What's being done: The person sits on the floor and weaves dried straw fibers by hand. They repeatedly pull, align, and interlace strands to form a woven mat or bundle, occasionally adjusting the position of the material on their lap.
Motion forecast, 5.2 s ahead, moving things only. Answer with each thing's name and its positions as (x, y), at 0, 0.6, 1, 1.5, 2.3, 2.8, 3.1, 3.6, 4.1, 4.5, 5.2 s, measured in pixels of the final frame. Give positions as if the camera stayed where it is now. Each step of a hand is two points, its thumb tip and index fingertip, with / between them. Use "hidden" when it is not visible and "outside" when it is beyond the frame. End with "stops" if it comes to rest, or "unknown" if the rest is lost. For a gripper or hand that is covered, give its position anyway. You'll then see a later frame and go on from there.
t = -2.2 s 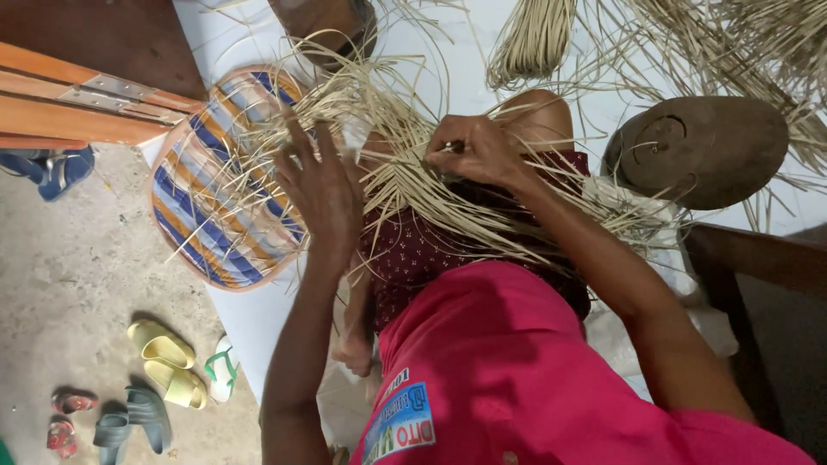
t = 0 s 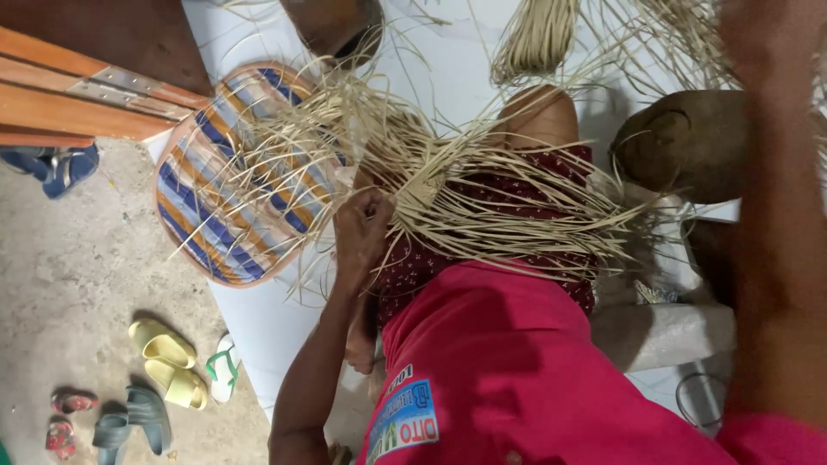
partly woven straw piece: (416, 194) (425, 163) (421, 172) stops
single thin straw strand: hidden (418, 194) (459, 145) (424, 121) (372, 253) (387, 264) (301, 268) (318, 277) (332, 284) (258, 301) (288, 354)
left hand: (396, 203)/(393, 207) (414, 198)/(417, 205) (338, 211)/(339, 218) (174, 240)/(187, 242) (396, 194)/(423, 192) (293, 204)/(288, 178) (111, 261)/(98, 247) (139, 323)/(128, 330) (313, 274)/(321, 277) (188, 308)/(199, 304) (337, 248)/(358, 263)
right hand: (627, 66)/(642, 27) (411, 193)/(411, 188) (550, 81)/(544, 89) (674, 1)/(660, 32) (429, 236)/(412, 250) (470, 265)/(456, 277) (482, 257)/(472, 262) (364, 278)/(362, 276) (361, 300)/(357, 304) (378, 316)/(344, 330) (425, 277)/(419, 274)

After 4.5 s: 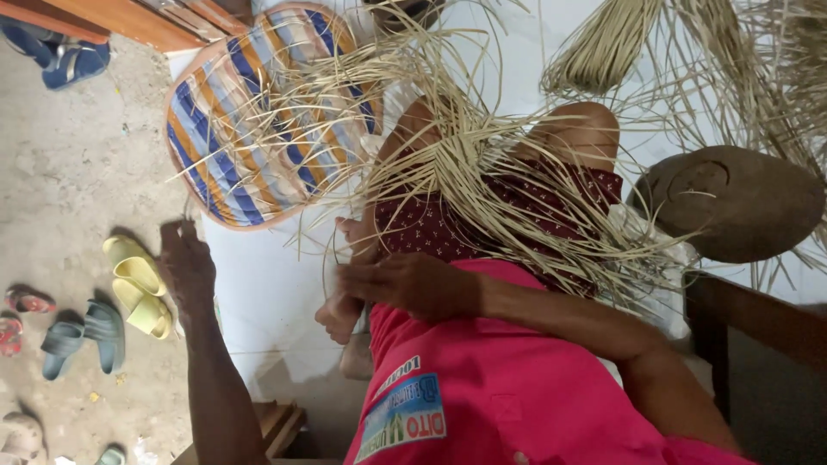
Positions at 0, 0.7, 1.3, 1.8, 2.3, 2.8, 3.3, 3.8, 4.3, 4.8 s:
single thin straw strand: (265, 239) (275, 300) (282, 257) stops
single thin straw strand: hidden hidden hidden hidden (530, 146) (496, 101) (514, 96) (517, 126) (538, 167) (595, 187)
left hand: (183, 229)/(194, 228) (345, 208)/(360, 229) (288, 286)/(284, 304) (282, 253)/(283, 272) (478, 164)/(494, 152) (241, 92)/(247, 90) (174, 83)/(180, 81) (462, 136)/(465, 142) (498, 196)/(497, 201) (540, 226)/(542, 225)
right hand: (384, 285)/(348, 290) (442, 258)/(435, 253) (608, 72)/(609, 79) (608, 78)/(607, 77) (538, 134)/(535, 152) (683, 86)/(683, 89) outside (541, 151)/(556, 118) (549, 153)/(552, 139) (663, 129)/(662, 137)

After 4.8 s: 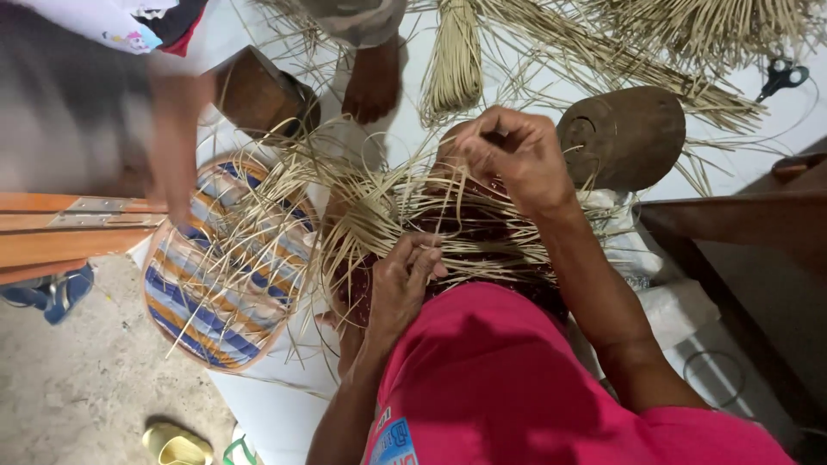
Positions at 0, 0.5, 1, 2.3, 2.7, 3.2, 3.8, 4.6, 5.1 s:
partly woven straw piece: (375, 213) (375, 213) (375, 213) (375, 213) (361, 219) (364, 225) (369, 234) (366, 237) (369, 242)
single thin straw strand: (452, 200) (486, 209) (525, 153) (366, 211) (354, 210) (350, 207) hidden hidden hidden
left hand: (436, 250)/(440, 247) (420, 264)/(425, 271) (395, 246)/(400, 246) (201, 312)/(205, 310) (342, 249)/(338, 244) (341, 217)/(345, 219) (346, 231)/(351, 238) (348, 237)/(351, 244) (348, 244)/(355, 246)
right hand: (463, 137)/(469, 142) outside (521, 68)/(506, 71) (474, 152)/(472, 151) (366, 201)/(371, 198) (358, 204)/(361, 203) (379, 226)/(368, 219) (371, 245)/(357, 233) (365, 232)/(368, 231)

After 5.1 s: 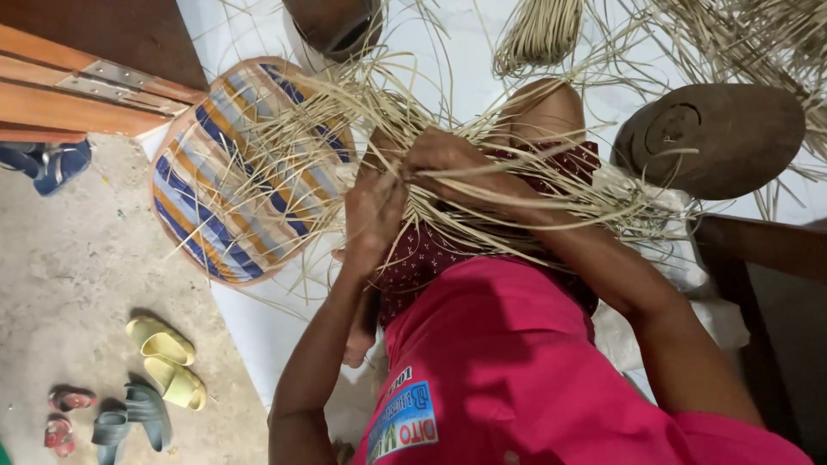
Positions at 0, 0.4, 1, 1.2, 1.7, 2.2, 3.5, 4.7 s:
partly woven straw piece: (417, 191) (417, 193) (412, 194) (411, 194) (407, 192) (410, 190) (419, 173) (419, 177)
left hand: (404, 189)/(409, 193) (410, 181)/(407, 187) (400, 178)/(406, 184) (397, 188)/(399, 182) (400, 180)/(400, 180) (402, 179)/(407, 180) (393, 157)/(378, 185) (398, 173)/(396, 194)
right hand: (418, 179)/(419, 179) (409, 190)/(410, 182) (423, 205)/(411, 179) (410, 194)/(407, 185) (408, 177)/(403, 160) (410, 176)/(408, 164) (511, 247)/(542, 257) (507, 63)/(508, 60)

